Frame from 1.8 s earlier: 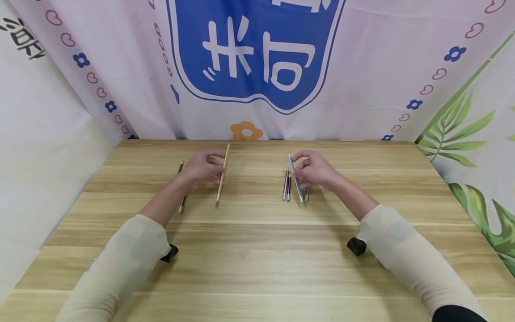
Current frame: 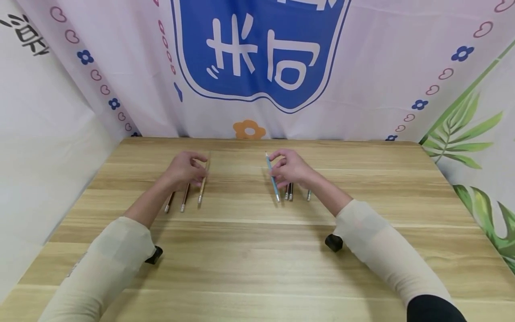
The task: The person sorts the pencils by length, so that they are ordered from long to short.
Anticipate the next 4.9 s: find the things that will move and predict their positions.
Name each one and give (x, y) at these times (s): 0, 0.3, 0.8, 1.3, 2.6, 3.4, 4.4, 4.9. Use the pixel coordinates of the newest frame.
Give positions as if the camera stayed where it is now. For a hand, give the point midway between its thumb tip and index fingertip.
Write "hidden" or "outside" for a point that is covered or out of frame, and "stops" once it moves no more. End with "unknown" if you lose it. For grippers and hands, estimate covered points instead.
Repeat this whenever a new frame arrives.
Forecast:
medium light blue pencil: (273, 177) (269, 178) (263, 178) (260, 178) (242, 183) (231, 184) (220, 183) (216, 184)
right hand: (262, 167) (259, 167) (252, 169) (249, 168) (231, 173) (220, 175) (211, 174) (207, 175)

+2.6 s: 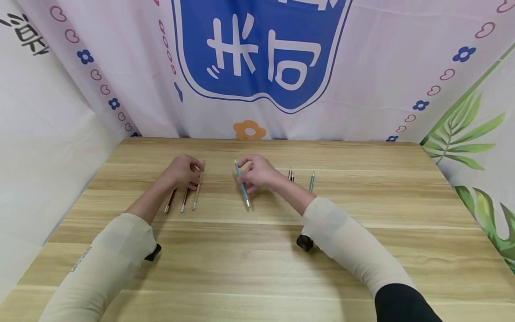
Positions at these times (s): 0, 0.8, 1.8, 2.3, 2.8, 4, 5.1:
medium light blue pencil: (242, 183) (231, 185) (220, 183) (215, 184) (212, 183) stops
right hand: (231, 174) (220, 175) (212, 174) (207, 175) (203, 175) stops

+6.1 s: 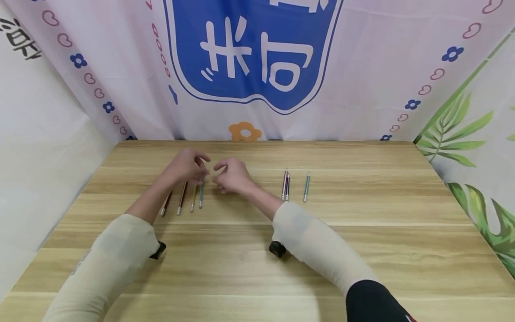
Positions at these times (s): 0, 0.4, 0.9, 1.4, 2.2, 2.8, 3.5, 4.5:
short red pencil: (284, 184) (284, 184) (284, 184) (284, 184) (284, 184) (286, 182) (275, 179) (255, 176)
left hand: (202, 167) (220, 167) (243, 172) (259, 175) (273, 177) (278, 175) (272, 173) (253, 175)
right hand: (207, 175) (226, 174) (253, 173) (271, 174) (287, 173) (299, 173) (303, 176) (299, 177)

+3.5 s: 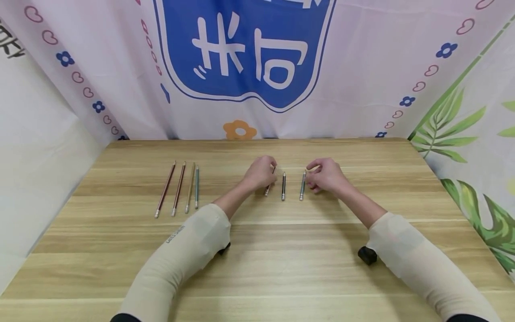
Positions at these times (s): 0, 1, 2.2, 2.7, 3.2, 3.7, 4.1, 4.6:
short red pencil: (270, 181) (249, 178) (240, 182) (234, 182) (230, 181) (225, 183) (220, 182) (211, 183)
short teal pencil: (303, 185) (302, 188) (308, 189) (304, 188) (297, 186) (292, 184) (286, 184) (280, 182)
left hand: (268, 172) (249, 174) (242, 171) (237, 170) (233, 169) (228, 169) (221, 170) (213, 169)
right hand: (299, 175) (295, 175) (296, 173) (293, 173) (287, 172) (283, 170) (277, 171) (271, 170)

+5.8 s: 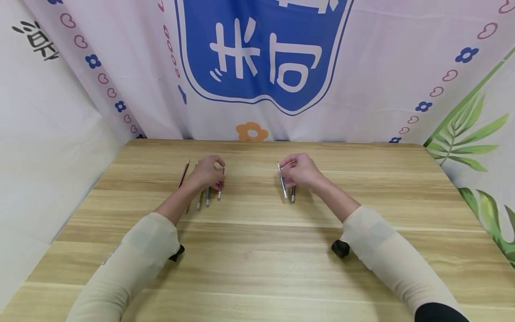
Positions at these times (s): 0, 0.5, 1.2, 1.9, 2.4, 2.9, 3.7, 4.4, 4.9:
short teal pencil: (282, 181) (276, 182) (267, 181) (261, 179) (249, 179) (238, 181) (227, 181) stops
right hand: (272, 171) (266, 172) (258, 173) (253, 173) (243, 174) (234, 176) (223, 175) stops

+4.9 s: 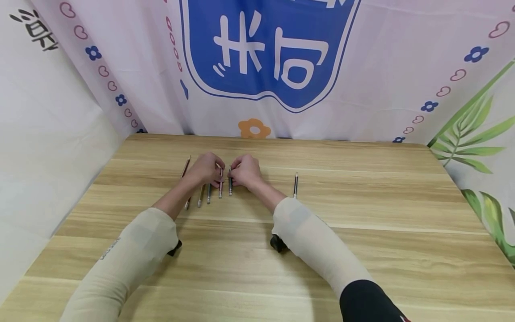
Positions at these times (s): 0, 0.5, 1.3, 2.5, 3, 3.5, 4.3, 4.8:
left hand: (217, 174) (217, 174) (217, 171) (258, 169) (269, 172) (273, 171) (280, 170) (281, 170)
right hand: (222, 172) (222, 172) (237, 175) (287, 176) (287, 180) (288, 180) (288, 179) (286, 175)

